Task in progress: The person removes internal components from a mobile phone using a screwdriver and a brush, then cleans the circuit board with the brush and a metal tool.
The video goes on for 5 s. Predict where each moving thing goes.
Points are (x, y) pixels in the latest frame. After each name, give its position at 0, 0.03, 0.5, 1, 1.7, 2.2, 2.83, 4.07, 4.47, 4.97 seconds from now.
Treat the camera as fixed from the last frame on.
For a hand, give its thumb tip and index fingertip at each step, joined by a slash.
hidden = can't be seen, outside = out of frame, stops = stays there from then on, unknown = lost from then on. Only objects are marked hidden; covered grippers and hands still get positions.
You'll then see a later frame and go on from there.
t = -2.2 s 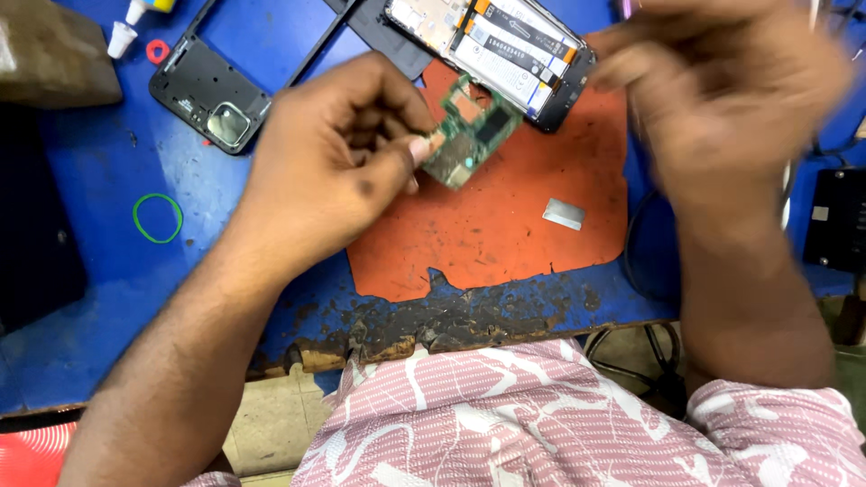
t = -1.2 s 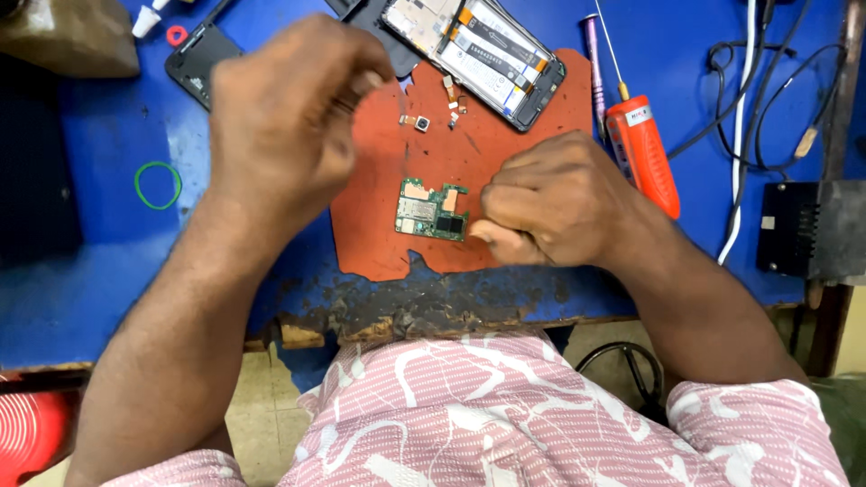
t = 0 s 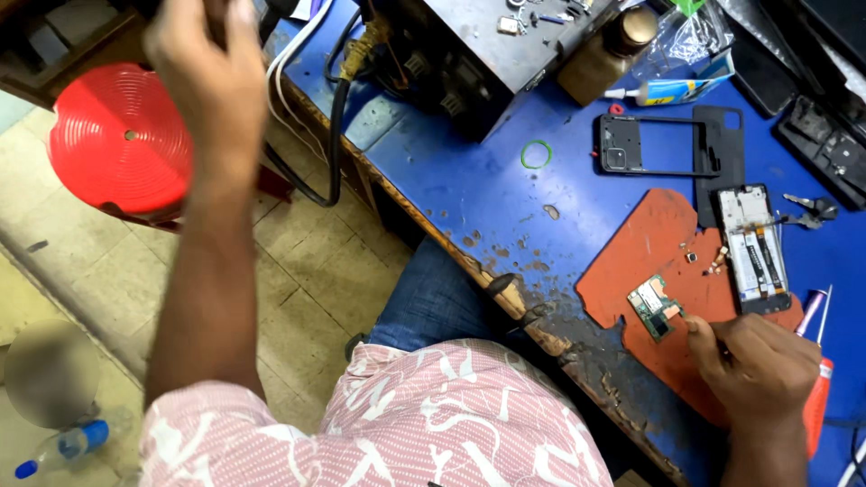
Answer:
purple toothbrush: hidden hidden hidden hidden (38, 21) (727, 327) (760, 220) (725, 172) (668, 50) hidden
right hand: (688, 315)/(721, 345) (685, 312)/(718, 342) (680, 257)/(717, 286) (694, 258)/(724, 282) (701, 263)/(738, 288) (666, 288)/(642, 269) (699, 247)/(692, 225) (728, 206)/(726, 173) (689, 83)/(700, 66) (676, 67)/(677, 60)

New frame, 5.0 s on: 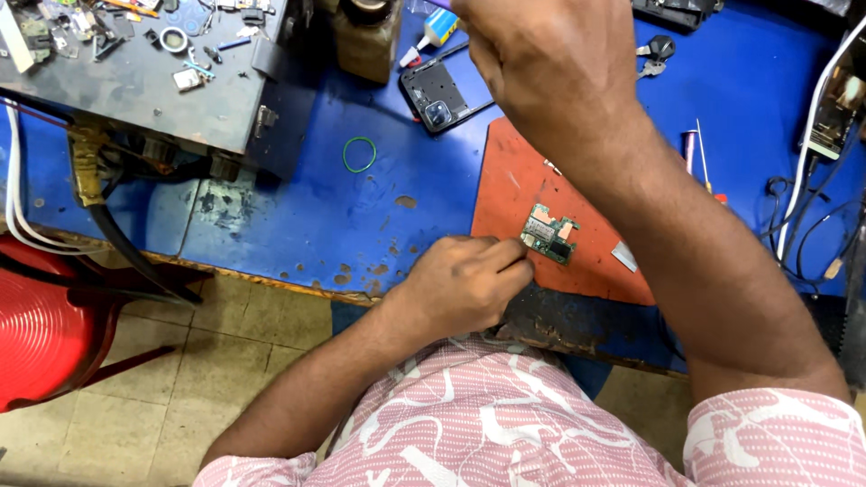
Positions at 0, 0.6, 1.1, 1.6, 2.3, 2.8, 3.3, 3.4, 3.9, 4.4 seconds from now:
purple toothbrush: hidden hidden (437, 11) (435, 12) (429, 13) (430, 15) (448, 21) (466, 23) (607, 225) (589, 228)
left hand: (508, 285)/(511, 276) (507, 284)/(511, 276) (506, 282)/(509, 275) (504, 282)/(509, 274) (504, 284)/(508, 277) (504, 286)/(508, 278) (501, 288)/(508, 277) (502, 287)/(508, 278) (508, 171)/(520, 161) (504, 251)/(532, 211)
right hand: (473, 27)/(470, 19) (472, 25)/(470, 20) (468, 27)/(464, 19) (471, 30)/(459, 13) (471, 35)/(457, 20) (459, 33)/(456, 23) (466, 34)/(462, 19) (483, 38)/(476, 14) (626, 222)/(631, 211) (624, 216)/(608, 215)

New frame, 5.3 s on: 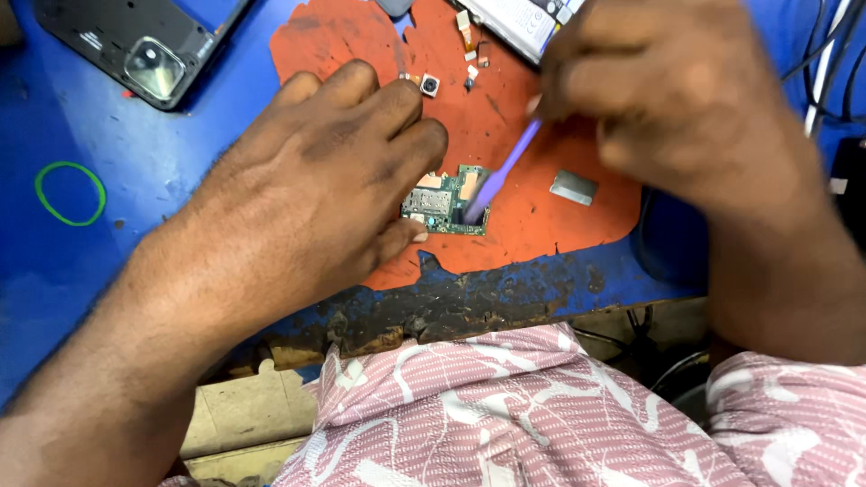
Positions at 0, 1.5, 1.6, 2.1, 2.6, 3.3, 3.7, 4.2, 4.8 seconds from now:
green phone circuit board: (448, 202) (448, 203) (448, 204) (450, 208) (449, 209) (454, 181) (447, 184) (457, 175) (457, 175)
purple toothbrush: (528, 135) (539, 126) (509, 166) (524, 142) (598, 83) (567, 126) (622, 68) (579, 116) (575, 117)
left hand: (398, 226)/(415, 164) (394, 216)/(419, 158) (394, 216)/(419, 157) (394, 212)/(423, 159) (392, 242)/(408, 159) (400, 227)/(403, 136) (390, 193)/(387, 140) (391, 124)/(388, 103) (412, 162)/(414, 131)
right hand: (565, 116)/(546, 122) (569, 116)/(549, 121) (575, 126)/(557, 131) (587, 102)/(567, 105) (663, 86)/(625, 79) (636, 103)/(621, 88) (665, 78)/(664, 60) (610, 113)/(611, 79) (571, 200)/(599, 173)

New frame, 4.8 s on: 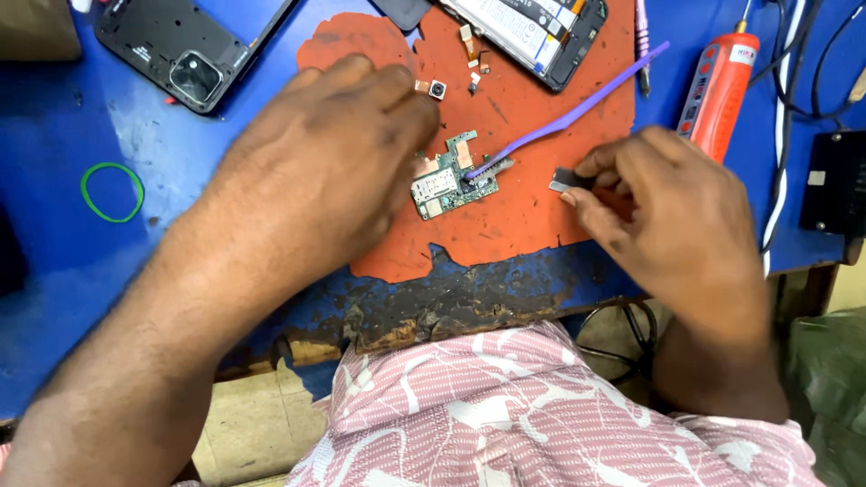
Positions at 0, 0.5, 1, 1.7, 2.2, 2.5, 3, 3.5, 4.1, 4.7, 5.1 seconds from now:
green phone circuit board: (453, 179) (453, 179) (453, 179) (456, 171) (451, 169) (450, 168) (447, 169) (449, 169) (450, 171) (467, 157) (476, 144)
small flat metal blade: (570, 181) (539, 211) (549, 181) (482, 199) (472, 197) (471, 196) (470, 197) (472, 198) (469, 204) (619, 196) (641, 186)
left hand: (412, 165)/(413, 135) (429, 118)/(426, 98) (439, 115)/(454, 86) (407, 184)/(452, 140) (419, 191)/(445, 145) (424, 197)/(441, 145) (423, 199)/(440, 146) (422, 198)/(441, 145) (420, 199)/(440, 147) (417, 182)/(446, 129) (420, 148)/(439, 106)
right hand: (568, 197)/(594, 171) (547, 216)/(566, 210) (533, 208)/(560, 197) (504, 212)/(512, 198) (493, 211)/(499, 189) (492, 210)/(498, 187) (491, 210)/(494, 188) (492, 209)/(496, 188) (490, 217)/(494, 194) (629, 202)/(650, 193) (647, 195)/(661, 204)

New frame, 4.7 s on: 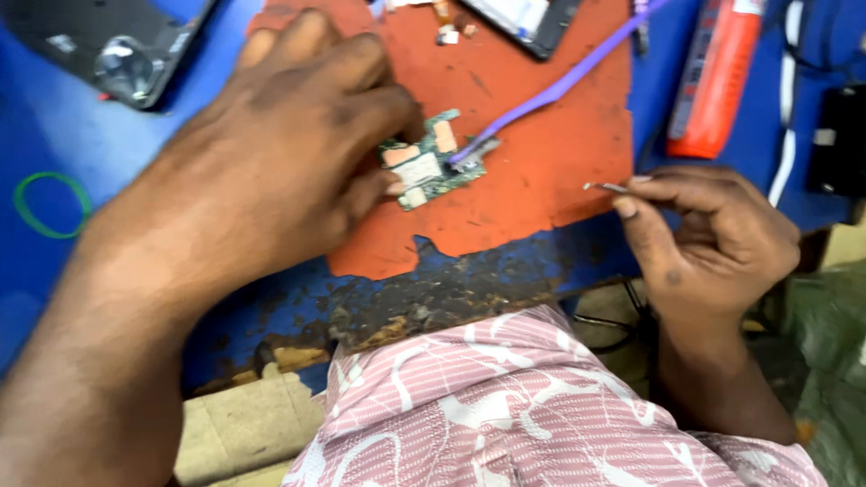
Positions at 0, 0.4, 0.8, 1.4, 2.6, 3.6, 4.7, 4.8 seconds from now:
green phone circuit board: (433, 161) (429, 143) (428, 133) (428, 141) (432, 153) stops
purple toothbrush: (562, 87) (562, 87) (562, 87) (547, 83) (521, 170) (507, 182) (483, 170) (520, 163)
small flat metal blade: (609, 188) (632, 176) (742, 154) hidden hidden (724, 167) stops
left hand: (384, 187)/(412, 126) (384, 150)/(402, 101) (396, 187)/(394, 91) (388, 190)/(398, 105) (310, 83)/(340, 63) (264, 61)/(306, 13) (329, 93)/(340, 69) (331, 92)/(337, 78)
right hand: (621, 192)/(643, 182) (640, 183)/(655, 194) (749, 177)/(753, 188) (608, 92)/(589, 71) (549, 159)/(540, 159) (536, 164)/(522, 164) (540, 160)/(523, 156) (540, 161)/(523, 154)

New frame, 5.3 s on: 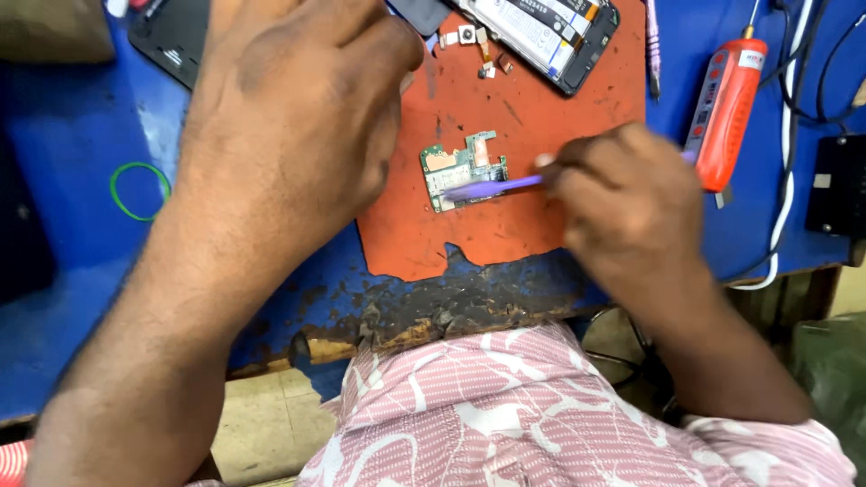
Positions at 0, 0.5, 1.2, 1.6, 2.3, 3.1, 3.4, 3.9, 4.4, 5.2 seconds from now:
purple toothbrush: (536, 180) (522, 190) (512, 218) (514, 197) (498, 183) (520, 217) (520, 226) (520, 217) (518, 205) (527, 201)
left hand: (365, 86)/(393, 71) (379, 103)/(396, 85) (384, 87)/(409, 67) (377, 82)/(400, 68) (381, 85)/(405, 69) (367, 82)/(395, 68) (363, 83)/(393, 69) (382, 98)/(397, 85) (420, 158)/(424, 113) (423, 178)/(429, 125)
right hand: (562, 168)/(555, 167) (560, 255)/(542, 209) (556, 268)/(530, 196) (555, 267)/(533, 196) (550, 265)/(529, 191) (548, 265)/(529, 195) (554, 277)/(532, 212) (562, 277)/(542, 213) (549, 273)/(542, 214) (553, 260)/(548, 200)

